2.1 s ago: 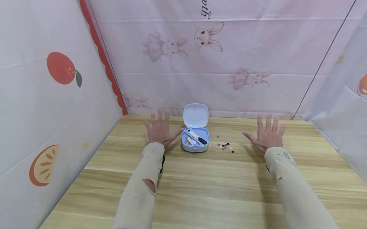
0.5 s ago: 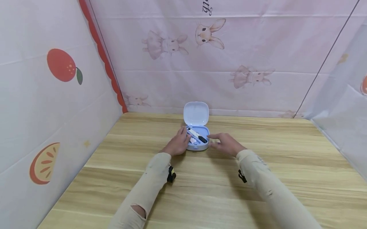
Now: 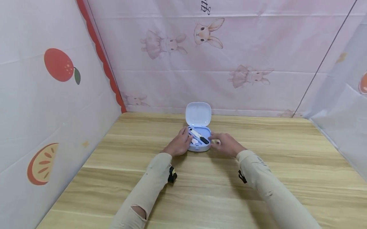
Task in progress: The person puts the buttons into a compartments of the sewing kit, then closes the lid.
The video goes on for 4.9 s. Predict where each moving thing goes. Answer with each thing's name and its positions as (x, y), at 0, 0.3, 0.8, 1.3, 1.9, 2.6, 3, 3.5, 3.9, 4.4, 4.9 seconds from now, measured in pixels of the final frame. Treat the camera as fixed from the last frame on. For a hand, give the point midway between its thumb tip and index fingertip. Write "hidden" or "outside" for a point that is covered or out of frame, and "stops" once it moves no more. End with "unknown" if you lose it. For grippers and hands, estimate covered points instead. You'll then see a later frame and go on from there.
left hand: (187, 130) (191, 130) (194, 133) (195, 135) stops

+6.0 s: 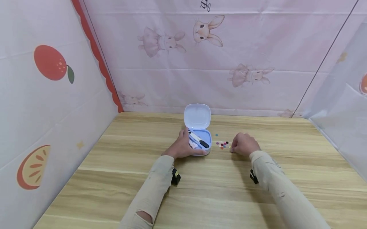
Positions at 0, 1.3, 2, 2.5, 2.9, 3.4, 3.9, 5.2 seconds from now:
black button: (232, 151) hidden hidden hidden hidden (210, 138) (208, 140) hidden
right hand: (228, 150) (231, 149) (232, 149) (230, 144) (219, 138) (210, 138) (207, 140) (206, 140)

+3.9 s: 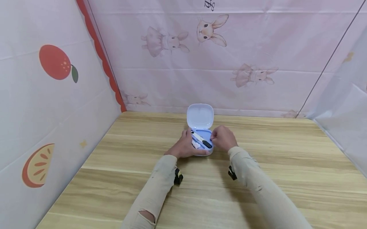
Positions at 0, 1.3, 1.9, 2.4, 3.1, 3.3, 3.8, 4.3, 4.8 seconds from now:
right hand: (210, 140) (209, 141) (208, 140) (207, 141) (209, 138) (214, 136) (226, 140) (231, 146) (231, 146)

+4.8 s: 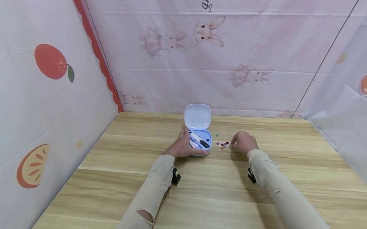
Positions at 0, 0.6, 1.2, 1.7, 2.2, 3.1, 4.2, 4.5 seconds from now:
yellow button: (231, 147) (232, 147) (233, 147) hidden hidden (229, 139) (213, 135) (211, 137)
right hand: (229, 146) (229, 147) (230, 146) (232, 146) (232, 146) (229, 140) (211, 137) (209, 138)

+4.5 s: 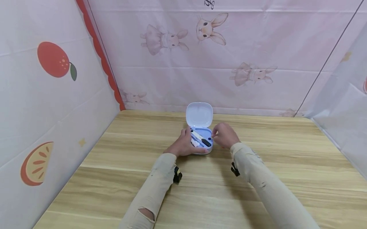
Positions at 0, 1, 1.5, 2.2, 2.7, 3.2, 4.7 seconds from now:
right hand: (211, 137) (210, 140) (210, 140) (209, 140) (210, 139) (209, 140) (229, 142)

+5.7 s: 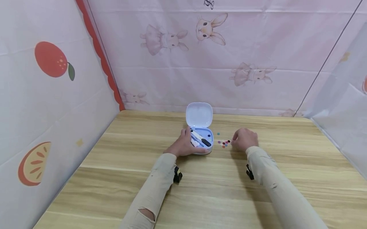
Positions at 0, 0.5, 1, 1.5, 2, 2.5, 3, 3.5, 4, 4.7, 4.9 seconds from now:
right hand: (230, 142) (230, 142) (230, 143) (231, 144) (232, 144) (232, 143) (233, 144) (231, 140) (219, 137) (210, 137) (210, 138)

